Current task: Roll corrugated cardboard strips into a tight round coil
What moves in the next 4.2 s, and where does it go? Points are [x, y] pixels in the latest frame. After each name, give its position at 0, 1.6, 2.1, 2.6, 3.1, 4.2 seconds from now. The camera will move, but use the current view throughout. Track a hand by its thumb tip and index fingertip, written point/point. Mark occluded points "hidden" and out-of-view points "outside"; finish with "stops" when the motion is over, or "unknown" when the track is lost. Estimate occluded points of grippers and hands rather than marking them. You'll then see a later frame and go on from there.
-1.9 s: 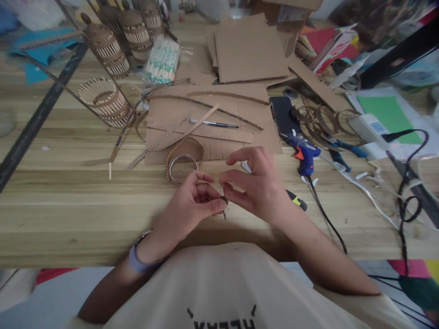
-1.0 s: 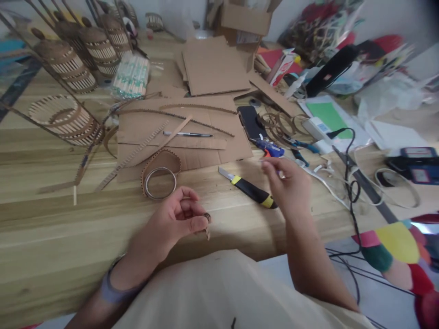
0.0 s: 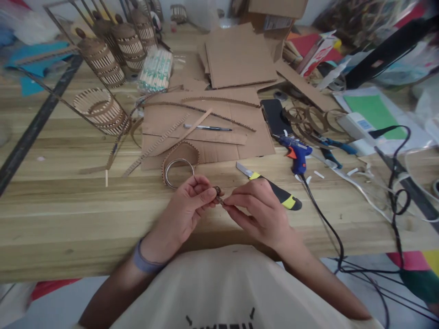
small rolled cardboard coil: [217, 193] [218, 210] hidden hidden hidden [196, 189]
curled corrugated cardboard strip: [181, 151] [181, 151] [181, 151] [181, 151] [181, 151] [266, 188]
left hand: [222, 192]/[206, 185] [214, 212]/[213, 204] [223, 217]/[221, 207] [175, 176]/[174, 178] [156, 169]/[155, 172] [197, 185]/[198, 189]
right hand: [227, 203]/[223, 205] [225, 208]/[210, 207] [221, 212]/[212, 214] unknown

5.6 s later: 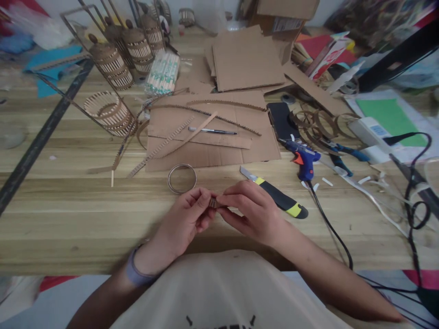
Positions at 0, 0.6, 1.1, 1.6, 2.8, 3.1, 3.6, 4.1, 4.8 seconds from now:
small rolled cardboard coil: [213, 202] [214, 196] [217, 203] [218, 205] [220, 209] [214, 203] [201, 191] [214, 199] [213, 203]
curled corrugated cardboard strip: hidden hidden [234, 188] [243, 187] [249, 185] [249, 181] [248, 177] [258, 211] [263, 240]
left hand: [219, 189]/[217, 203] [220, 200]/[221, 190] [221, 200]/[219, 198] [226, 210]/[230, 203] [225, 211]/[231, 204] [219, 205]/[226, 199] [204, 193]/[208, 183] [214, 202]/[220, 187] [216, 199]/[210, 195]
right hand: [221, 206]/[215, 205] [219, 200]/[219, 203] [224, 208]/[219, 203] [228, 213]/[217, 205] [233, 215]/[222, 209] [230, 212]/[211, 208] [220, 207]/[214, 200] [214, 201]/[219, 203] [218, 211]/[215, 212]

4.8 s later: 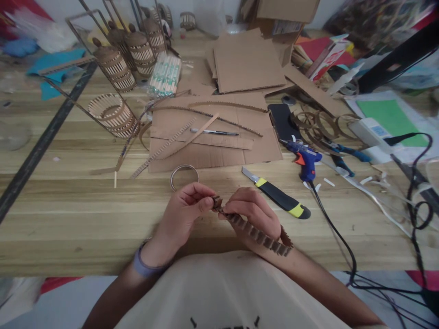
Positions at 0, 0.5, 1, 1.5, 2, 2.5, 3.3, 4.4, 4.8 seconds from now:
small rolled cardboard coil: [217, 203] [218, 204] [206, 207] [194, 212] [187, 220] [187, 211] [223, 236] stops
curled corrugated cardboard strip: [266, 240] [270, 220] [251, 224] [240, 234] [232, 238] [222, 202] [280, 234] [285, 238] [288, 237]
thin roll of double-sided tape: [184, 177] [184, 177] [184, 177] [184, 177] [184, 177] [186, 177] [221, 196] stops
left hand: [219, 200]/[213, 196] [218, 205]/[218, 200] [200, 209]/[209, 199] [197, 219]/[199, 205] [187, 225]/[187, 218] [186, 212]/[190, 211] [223, 235]/[228, 232] [226, 238]/[227, 234] [227, 237]/[228, 232]
right hand: [222, 211]/[219, 212] [221, 206]/[221, 208] [215, 211]/[206, 214] [204, 214]/[194, 216] [201, 222]/[189, 226] [195, 185]/[192, 186] [237, 179]/[232, 165] [245, 183]/[230, 184] [243, 186]/[238, 190]

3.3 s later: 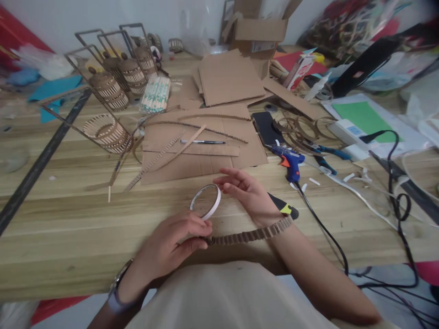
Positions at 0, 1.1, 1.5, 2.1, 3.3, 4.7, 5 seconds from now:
small rolled cardboard coil: [209, 240] [209, 241] [211, 240] [205, 216] [213, 216] [219, 221] [222, 224]
curled corrugated cardboard strip: [261, 234] [265, 237] [268, 237] [228, 221] [232, 252] [238, 254] [236, 248]
thin roll of double-sided tape: [205, 202] [204, 202] [203, 204] [201, 184] [206, 186] stops
small white tape backing piece: hidden hidden [221, 201] hidden [219, 209] [221, 220] hidden
left hand: [209, 240]/[214, 236] [210, 242]/[213, 238] [212, 241]/[214, 236] [201, 215]/[204, 213] [215, 218]/[203, 214] [224, 221]/[219, 217] [223, 223]/[222, 222]
right hand: [222, 185]/[219, 172] [229, 189]/[217, 190] [228, 192]/[225, 196] [223, 207]/[221, 200] [212, 215]/[220, 209] [224, 212]/[225, 215] [224, 215]/[223, 218]

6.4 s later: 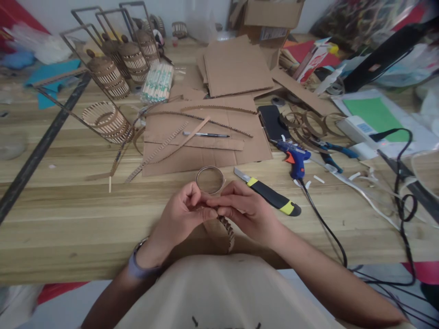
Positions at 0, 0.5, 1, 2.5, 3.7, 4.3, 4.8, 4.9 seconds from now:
small rolled cardboard coil: [216, 210] [215, 203] [216, 202] [215, 205] [215, 201] [218, 202] [222, 209] [222, 211]
curled corrugated cardboard strip: [231, 239] [229, 236] [222, 238] [230, 241] [222, 239] [213, 239] [238, 239] [240, 241]
small white tape backing piece: hidden [215, 199] [214, 198] [212, 202] [213, 197] [217, 198] [223, 200] [231, 191]
left hand: [221, 210]/[191, 206] [219, 204]/[203, 195] [220, 204]/[211, 198] [219, 207]/[204, 208] [217, 203]/[211, 202] [220, 205]/[215, 203] [226, 213]/[205, 204] [227, 215]/[204, 208]
right hand: [217, 209]/[204, 205] [220, 199]/[213, 189] [216, 202]/[221, 205] [224, 201]/[219, 206] [225, 198]/[221, 203] [228, 199]/[224, 207] [234, 191]/[230, 199] [240, 185]/[237, 191]

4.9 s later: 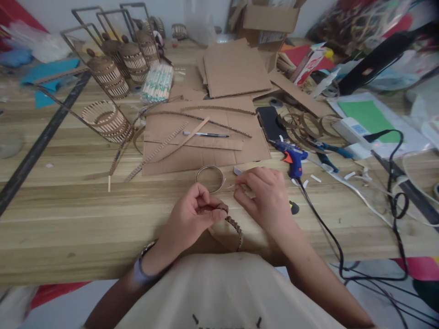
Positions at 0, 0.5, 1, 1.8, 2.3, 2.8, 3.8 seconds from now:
small rolled cardboard coil: [223, 208] [219, 205] [216, 194] [218, 202] [221, 215] [221, 230] [224, 218]
curled corrugated cardboard strip: [241, 238] [237, 237] [235, 232] [272, 241] [278, 236] [277, 234] [277, 238]
small white tape backing piece: [231, 188] [285, 174] [282, 176] [275, 182] stops
left hand: [227, 212]/[204, 206] [224, 206]/[199, 204] [218, 195]/[197, 194] [220, 204]/[196, 197] [222, 218]/[197, 209] [216, 228]/[197, 228] [226, 224]/[222, 206]
right hand: [240, 183]/[236, 189] [291, 177]/[289, 177] [252, 189]/[250, 182] [232, 210]/[227, 213] [227, 218]/[226, 218] [221, 235]/[223, 233] [223, 227]/[217, 216]

